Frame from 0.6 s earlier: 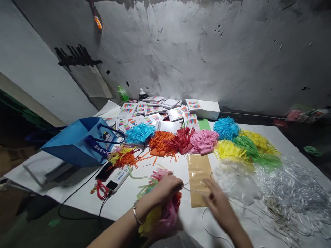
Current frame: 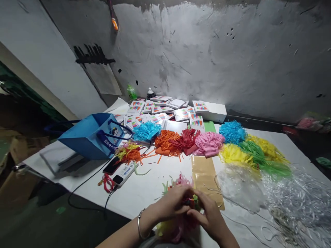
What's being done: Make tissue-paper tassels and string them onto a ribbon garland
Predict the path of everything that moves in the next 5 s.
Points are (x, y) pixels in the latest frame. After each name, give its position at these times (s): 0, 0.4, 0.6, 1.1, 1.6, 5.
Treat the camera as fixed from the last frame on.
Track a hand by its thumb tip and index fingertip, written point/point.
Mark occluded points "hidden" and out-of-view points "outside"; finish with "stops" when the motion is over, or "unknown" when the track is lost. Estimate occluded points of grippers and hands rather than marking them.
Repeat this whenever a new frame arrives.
multicolored tissue tassel bunch: (181, 210) (189, 214) (190, 216) (198, 223) (195, 218) (184, 196)
left hand: (190, 208)/(193, 198) (188, 213)/(193, 183) (192, 217)/(192, 179) outside/(200, 196) (197, 225)/(198, 185) (189, 201)/(189, 195)
right hand: (191, 208)/(190, 194) (192, 210)/(190, 194) (193, 203)/(189, 196) (198, 204)/(196, 208) (191, 211)/(190, 205) (201, 196)/(200, 200)

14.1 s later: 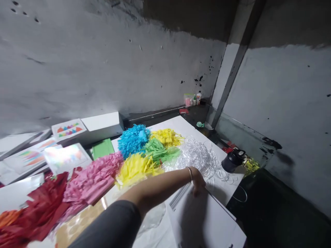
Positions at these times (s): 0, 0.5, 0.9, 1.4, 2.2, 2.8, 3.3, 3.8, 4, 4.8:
flat white tassel packaging box: (199, 220) (187, 195) (177, 230) hidden hidden hidden hidden hidden hidden hidden
stack of flat white packaging boxes: (220, 227) (197, 193) stops
left hand: (194, 197)/(200, 192) (182, 168)/(185, 166) outside/(155, 228) outside unknown

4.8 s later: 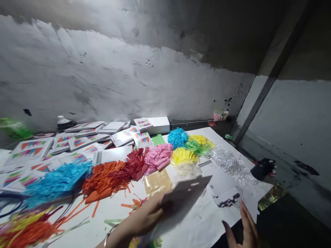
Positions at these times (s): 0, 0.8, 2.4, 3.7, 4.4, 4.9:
flat white tassel packaging box: (178, 205) outside outside outside outside outside
left hand: (174, 205)/(183, 200) outside outside/(95, 243) outside/(56, 236) outside outside

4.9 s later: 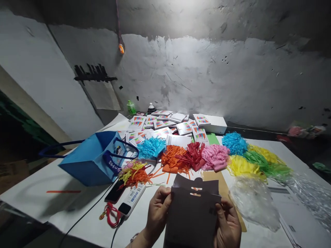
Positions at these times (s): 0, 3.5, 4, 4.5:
flat white tassel packaging box: (192, 215) (196, 215) (197, 220) (199, 227)
left hand: (172, 194)/(169, 197) (173, 205)/(176, 200) (177, 202)/(183, 206) (177, 206)/(184, 212)

